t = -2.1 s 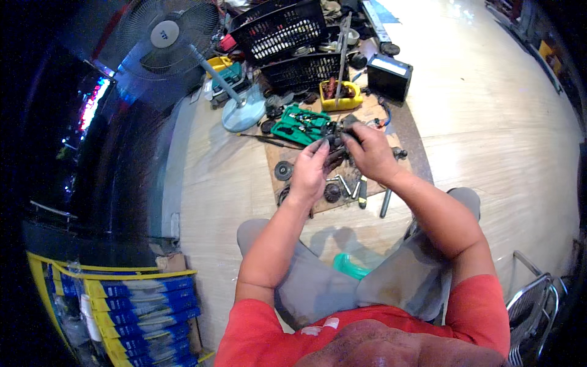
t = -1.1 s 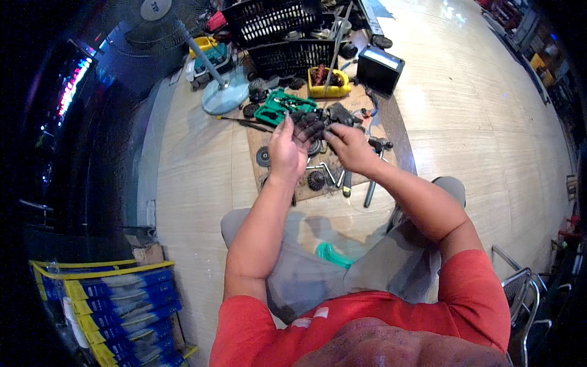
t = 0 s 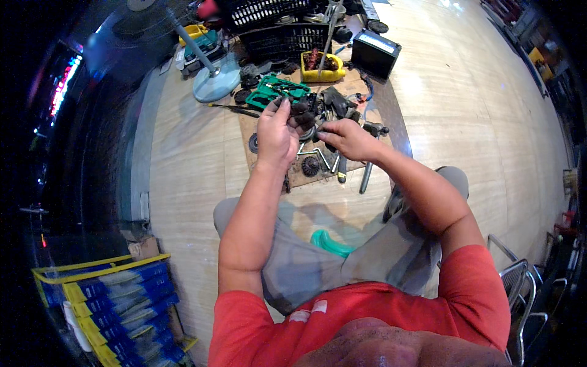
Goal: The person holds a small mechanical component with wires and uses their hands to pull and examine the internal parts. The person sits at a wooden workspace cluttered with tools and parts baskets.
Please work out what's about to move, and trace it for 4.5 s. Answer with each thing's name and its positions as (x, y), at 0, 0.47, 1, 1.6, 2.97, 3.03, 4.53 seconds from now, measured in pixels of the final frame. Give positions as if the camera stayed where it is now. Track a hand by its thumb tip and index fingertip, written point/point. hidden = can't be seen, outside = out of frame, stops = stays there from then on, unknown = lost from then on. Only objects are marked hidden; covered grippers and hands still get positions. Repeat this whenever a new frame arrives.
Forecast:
small dark mechanical component with wires: (297, 114) (328, 128) (325, 123) (314, 121) (325, 123) (326, 125) (318, 122)
left hand: (284, 101)/(289, 99) (325, 130)/(330, 132) (325, 130)/(323, 128) (305, 113)/(310, 110) (313, 111)/(317, 110) (319, 115)/(323, 114) (307, 110)/(312, 107)
right hand: (318, 137)/(321, 139) (334, 133)/(340, 128) (331, 124)/(339, 125) (321, 126)/(322, 125) (332, 142)/(330, 137) (337, 139)/(336, 134) (323, 131)/(324, 127)

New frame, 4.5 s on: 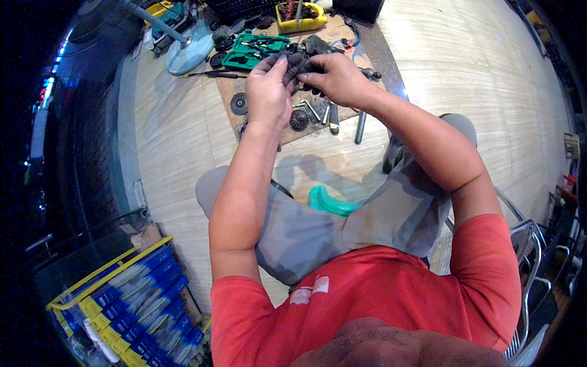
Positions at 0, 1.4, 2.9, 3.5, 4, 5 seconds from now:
small dark mechanical component with wires: (295, 70) (310, 79) (293, 68) (294, 66) (272, 62) (309, 73)
left hand: (280, 58)/(286, 54) (308, 82)/(311, 81) (283, 58)/(285, 49) (285, 58)/(289, 51) (259, 54)/(263, 47) (310, 80)/(307, 77)
right hand: (302, 80)/(303, 75) (320, 72)/(325, 66) (299, 79)/(301, 72) (300, 76)/(299, 70) (302, 78)/(304, 78) (316, 70)/(326, 67)

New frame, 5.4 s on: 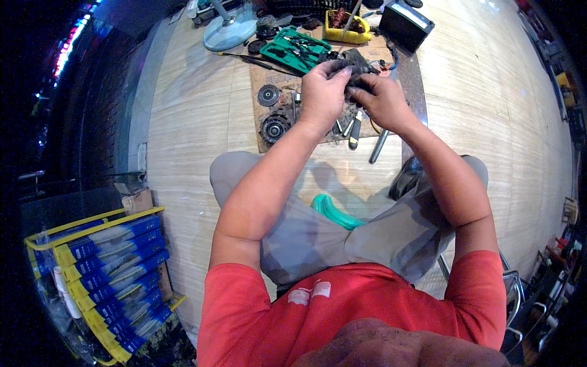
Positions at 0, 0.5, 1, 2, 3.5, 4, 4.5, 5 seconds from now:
small dark mechanical component with wires: (351, 81) (351, 78) (352, 79) (341, 75) (351, 83) (342, 81) stops
left hand: (347, 69)/(350, 65) (349, 67)/(353, 61) (348, 71)/(351, 60) (330, 59)/(336, 51) (349, 76)/(350, 73) (338, 68)/(343, 66) (325, 59)/(330, 56) (334, 63)/(341, 62)

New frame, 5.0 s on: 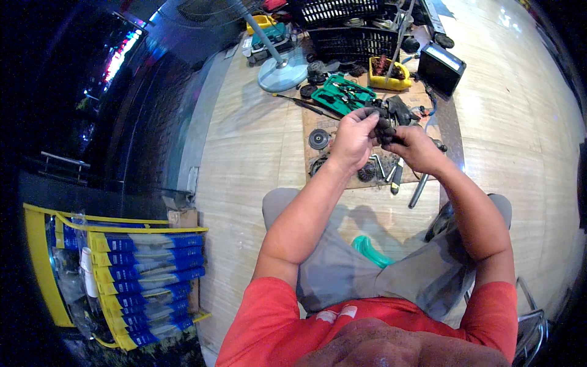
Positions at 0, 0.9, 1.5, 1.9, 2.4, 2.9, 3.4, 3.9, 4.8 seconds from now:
small dark mechanical component with wires: (381, 128) (391, 129) (382, 125) (381, 127) (386, 130) (396, 138) (395, 138) (384, 122) (374, 130)
left hand: (376, 114)/(381, 114) (389, 126)/(388, 126) (373, 109)/(380, 109) (368, 109)/(374, 108) (378, 114)/(382, 112) (393, 134)/(397, 135) (393, 142)/(391, 144) (370, 113)/(379, 110) (365, 108)/(371, 105)
right hand: (389, 148)/(390, 143) (396, 135)/(400, 134) (389, 139)/(389, 138) (388, 141)/(387, 137) (392, 149)/(396, 143) (402, 151)/(404, 147) (404, 137)/(407, 134) (394, 130)/(394, 126) (382, 145)/(379, 142)

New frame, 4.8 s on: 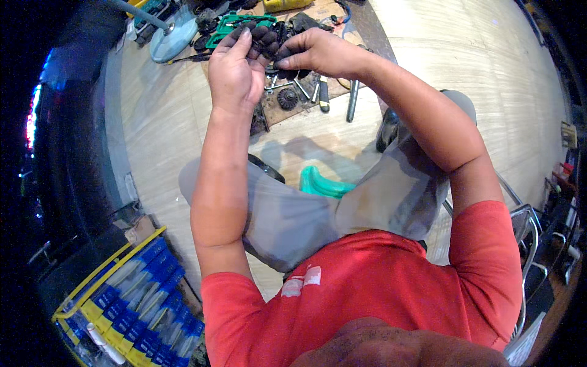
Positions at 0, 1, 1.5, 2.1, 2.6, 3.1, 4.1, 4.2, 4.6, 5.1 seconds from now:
small dark mechanical component with wires: (266, 53) (300, 54) (287, 44) (268, 52) (265, 51) (271, 53) (274, 43) (270, 46) (265, 51) (263, 60)
left hand: (244, 33)/(251, 26) (295, 56)/(303, 56) (282, 48)/(284, 46) (252, 34)/(256, 28) (248, 31)/(251, 25) (255, 32)/(262, 28) (262, 34)/(269, 30) (257, 31)/(265, 27) (251, 34)/(257, 30) (235, 34)/(246, 33)
right hand: (281, 66)/(278, 64) (309, 50)/(310, 44) (294, 45)/(299, 41) (277, 65)/(279, 60) (276, 64)/(277, 54) (286, 65)/(282, 56) (284, 51)/(285, 48) (278, 55)/(277, 52) (275, 58)/(274, 58) (273, 72)/(271, 71)

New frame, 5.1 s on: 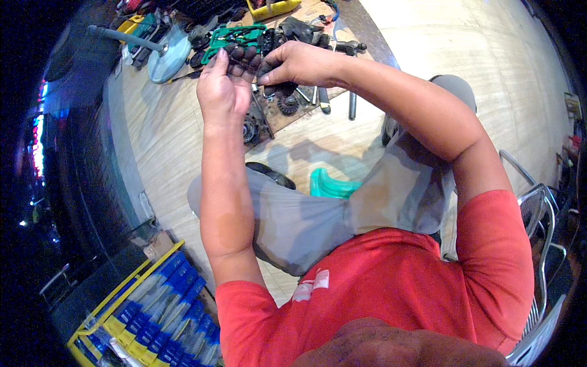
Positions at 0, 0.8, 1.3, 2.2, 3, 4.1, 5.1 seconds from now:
small dark mechanical component with wires: (251, 72) (209, 65) (180, 74) (266, 48) (275, 44) (282, 40) (283, 38)
left hand: (220, 51)/(231, 49) (194, 53)/(203, 52) (165, 64)/(172, 61) (257, 49)/(264, 44) (276, 56)/(270, 54) (283, 53)/(280, 53) (284, 50)/(287, 52)
right hand: (262, 83)/(261, 83) (263, 84)/(265, 86) (273, 95)/(279, 89) (274, 44)/(273, 42) (275, 33)/(280, 39) (280, 25)/(282, 32) (280, 22)/(279, 32)

